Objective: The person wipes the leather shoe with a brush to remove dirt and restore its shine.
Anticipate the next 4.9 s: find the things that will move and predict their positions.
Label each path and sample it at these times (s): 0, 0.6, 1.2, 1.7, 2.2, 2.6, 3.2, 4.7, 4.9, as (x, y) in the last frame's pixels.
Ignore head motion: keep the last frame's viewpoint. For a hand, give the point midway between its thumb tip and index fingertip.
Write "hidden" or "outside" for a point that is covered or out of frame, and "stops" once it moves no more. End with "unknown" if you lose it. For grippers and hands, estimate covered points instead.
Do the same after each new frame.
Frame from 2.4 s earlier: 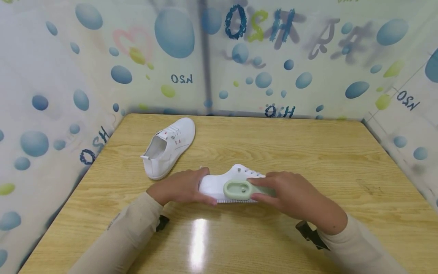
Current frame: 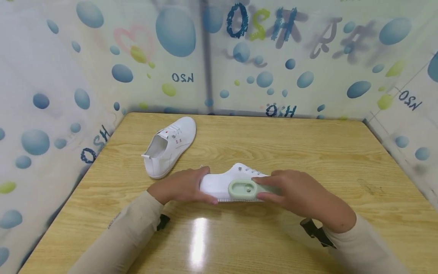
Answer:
light green shoe brush: (252, 190) (248, 189) (253, 186) (260, 185) (253, 186) (269, 183) (263, 186) (262, 187) (266, 185)
right hand: (251, 190) (248, 190) (252, 187) (259, 185) (252, 185) (266, 184) (261, 186) (258, 188) (262, 186)

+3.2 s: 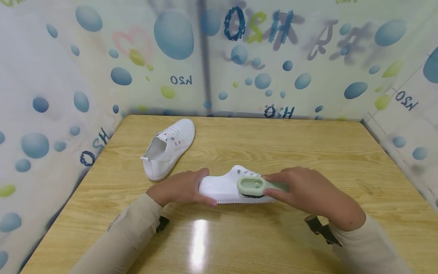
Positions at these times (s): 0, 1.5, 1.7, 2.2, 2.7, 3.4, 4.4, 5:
light green shoe brush: (261, 186) (260, 188) (264, 185) (260, 181) (252, 186) (253, 185) (260, 181) (266, 174)
left hand: (208, 195) (205, 196) (205, 195) (197, 194) stops
right hand: (259, 187) (256, 189) (260, 187) (257, 182) (250, 187) (251, 186) (257, 184) (267, 176)

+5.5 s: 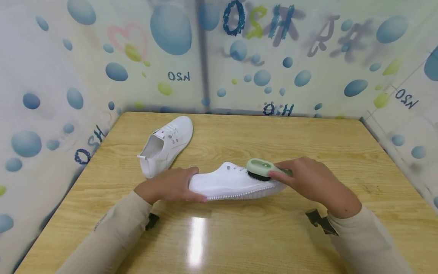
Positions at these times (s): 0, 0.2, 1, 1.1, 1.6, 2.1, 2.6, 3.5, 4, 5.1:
light green shoe brush: (268, 170) (269, 169) (268, 169) (268, 168) (266, 162) (270, 173) (274, 168) (275, 173) (269, 178) (272, 184)
left hand: (198, 191) (198, 191) (198, 191) (198, 191) (191, 186) (191, 197) (191, 186) (195, 185) stops
right hand: (266, 173) (266, 173) (266, 173) (266, 173) (264, 160) (267, 170) (270, 167) (271, 175) (267, 179) (267, 185)

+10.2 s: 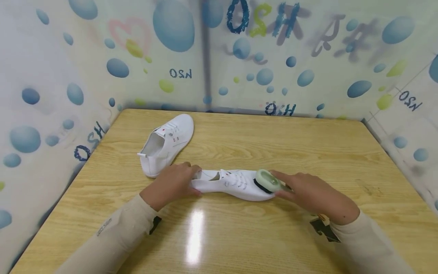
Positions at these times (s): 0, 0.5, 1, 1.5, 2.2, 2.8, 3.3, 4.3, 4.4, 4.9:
white leather shoe: (232, 183) (233, 184) (233, 183) (233, 184) (232, 184) (235, 172) (233, 180) (227, 183) stops
light green shoe brush: (272, 183) (273, 180) (269, 180) (273, 182) (272, 178) (272, 163) (263, 174) (244, 173) stops
left hand: (195, 185) (195, 185) (195, 185) (194, 176) (195, 185) (202, 171) (198, 168) (197, 171) stops
right hand: (268, 184) (270, 183) (267, 182) (269, 183) (269, 179) (272, 165) (260, 174) (241, 175) stops

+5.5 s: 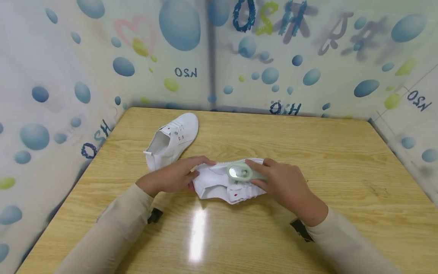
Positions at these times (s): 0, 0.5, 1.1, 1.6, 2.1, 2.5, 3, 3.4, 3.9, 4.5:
white leather shoe: (233, 182) (234, 182) (235, 181) (235, 179) (236, 155) (250, 135) stops
white leather shoe: (173, 142) (173, 142) (173, 142) (173, 142) (173, 142) (173, 142) (173, 142) (173, 142) (177, 144) (179, 190)
light green shoe brush: (246, 172) (242, 173) (240, 175) (250, 170) (258, 163) (257, 167) (255, 170) (253, 171) (253, 170) (247, 181)
left hand: (204, 171) (204, 171) (204, 171) (204, 167) (199, 151) (215, 135) (207, 130) (166, 141) (161, 159) (149, 205)
right hand: (245, 174) (240, 175) (240, 175) (249, 170) (256, 165) (255, 168) (252, 171) (251, 171) (251, 172) (246, 182)

